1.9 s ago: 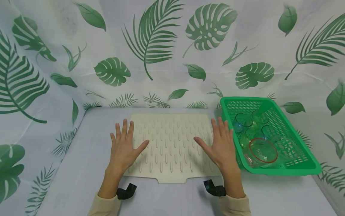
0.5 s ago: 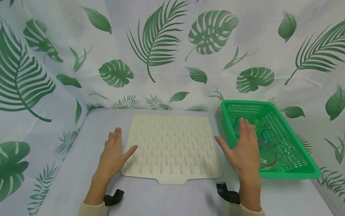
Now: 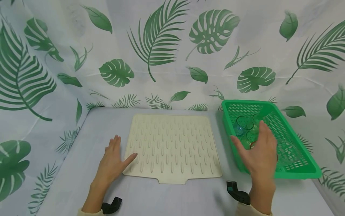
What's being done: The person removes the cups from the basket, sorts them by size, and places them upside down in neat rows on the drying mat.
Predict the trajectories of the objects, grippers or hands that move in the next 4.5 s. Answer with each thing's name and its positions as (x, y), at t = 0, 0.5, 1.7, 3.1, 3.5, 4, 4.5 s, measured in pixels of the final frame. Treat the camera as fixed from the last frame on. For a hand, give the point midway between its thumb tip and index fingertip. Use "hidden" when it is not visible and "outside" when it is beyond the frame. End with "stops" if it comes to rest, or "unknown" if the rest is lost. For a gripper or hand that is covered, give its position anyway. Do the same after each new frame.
pink translucent cup: (259, 155) (259, 155) (257, 155) (255, 155) (254, 153) (258, 149) (260, 144)
left hand: (134, 145) (136, 156) (139, 163) (139, 163) unknown
right hand: (252, 129) (263, 132) (264, 146) (262, 149) (263, 149) (269, 142) (273, 137)

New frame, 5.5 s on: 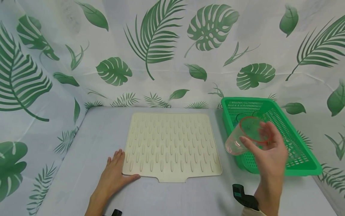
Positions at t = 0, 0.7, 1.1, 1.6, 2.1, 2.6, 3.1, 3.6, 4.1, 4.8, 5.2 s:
pink translucent cup: (244, 137) (232, 137) (226, 139) (215, 139) (200, 141) (189, 145) (178, 151) (172, 154) (170, 155) (165, 153) (162, 152)
left hand: (139, 162) (139, 162) (139, 161) (150, 150) (164, 145) (175, 145) (176, 149) (177, 150) (177, 151) (172, 150) (169, 148)
right hand: (259, 130) (243, 130) (236, 130) (223, 131) (209, 134) (196, 139) (185, 145) (179, 149) (178, 150) (170, 156) (167, 161)

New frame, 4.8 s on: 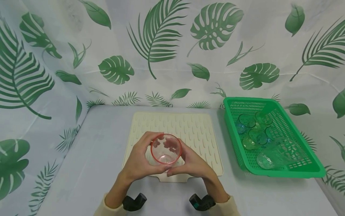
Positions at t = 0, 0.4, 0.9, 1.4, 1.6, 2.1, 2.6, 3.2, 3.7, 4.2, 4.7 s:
pink translucent cup: (166, 153) (164, 152) (163, 151) (166, 148) (169, 145) (181, 145) (188, 149) (195, 151) (191, 148) (182, 142) (168, 133)
left hand: (174, 150) (170, 148) (169, 147) (163, 145) (163, 146) (170, 152) (173, 153) (153, 152) (142, 156) (138, 161) (137, 162)
right hand: (171, 156) (168, 160) (168, 161) (183, 153) (190, 148) (203, 137) (208, 134) (206, 135) (201, 133) (188, 131) (173, 124)

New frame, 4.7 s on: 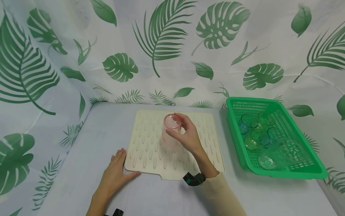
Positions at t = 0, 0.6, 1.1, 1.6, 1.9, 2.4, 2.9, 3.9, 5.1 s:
pink translucent cup: (171, 131) (159, 120) (153, 115) (150, 115) stops
right hand: (177, 122) (165, 108) (159, 107) (156, 106) (156, 106) (156, 104) (158, 104) (171, 105) (184, 119)

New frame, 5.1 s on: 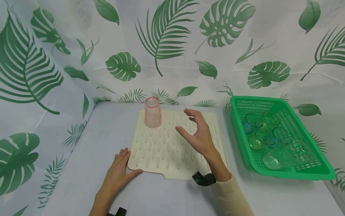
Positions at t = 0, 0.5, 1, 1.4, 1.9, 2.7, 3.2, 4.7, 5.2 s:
right hand: (187, 119) (195, 123) (201, 122) (214, 119) (237, 116) (271, 116) (291, 118) (309, 135) (302, 140)

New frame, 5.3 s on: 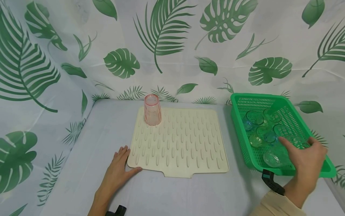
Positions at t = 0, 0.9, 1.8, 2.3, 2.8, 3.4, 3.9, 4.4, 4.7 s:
large clear cup: (286, 152) (287, 153) (290, 146) (295, 140) (296, 135) (287, 130) (283, 126) (273, 123) (264, 122)
right hand: (303, 138) (301, 149) (304, 142) (311, 134) (314, 129) (307, 124) (301, 121) (287, 118) (278, 116)

